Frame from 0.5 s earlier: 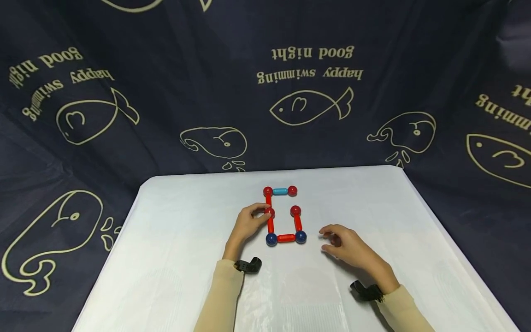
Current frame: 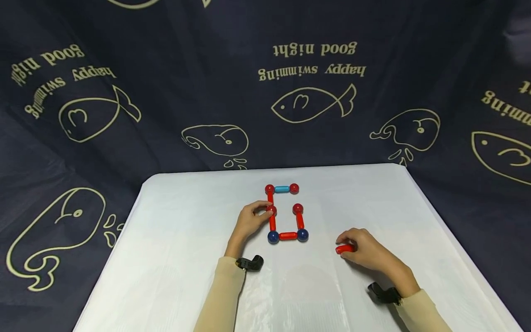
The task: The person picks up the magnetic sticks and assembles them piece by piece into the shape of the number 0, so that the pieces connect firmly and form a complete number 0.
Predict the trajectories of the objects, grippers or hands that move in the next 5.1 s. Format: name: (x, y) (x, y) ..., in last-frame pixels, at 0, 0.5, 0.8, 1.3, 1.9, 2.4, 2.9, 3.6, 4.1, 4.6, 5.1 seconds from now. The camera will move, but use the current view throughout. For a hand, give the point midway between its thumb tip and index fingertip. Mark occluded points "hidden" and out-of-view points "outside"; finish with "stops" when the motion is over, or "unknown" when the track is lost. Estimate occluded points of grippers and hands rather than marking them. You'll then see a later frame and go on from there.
red magnetic stick: (345, 248) (336, 241) (326, 232) (315, 220) (308, 203) (300, 194) (296, 197) (296, 200) stops
right hand: (340, 251) (334, 245) (325, 233) (314, 219) (308, 200) (301, 189) (296, 191) (298, 194) stops

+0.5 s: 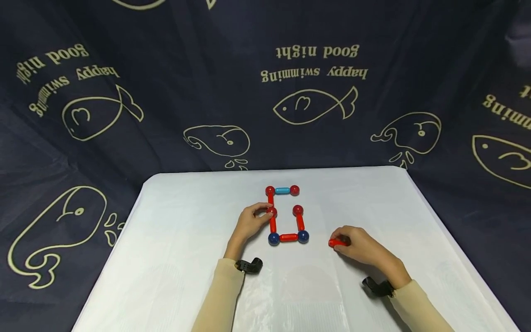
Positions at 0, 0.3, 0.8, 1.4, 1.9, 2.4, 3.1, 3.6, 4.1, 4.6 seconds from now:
red magnetic stick: (337, 243) (327, 233) (315, 221) (309, 204) (301, 195) (297, 198) (297, 201) stops
right hand: (334, 246) (326, 234) (315, 220) (309, 201) (302, 190) (297, 192) (299, 195) stops

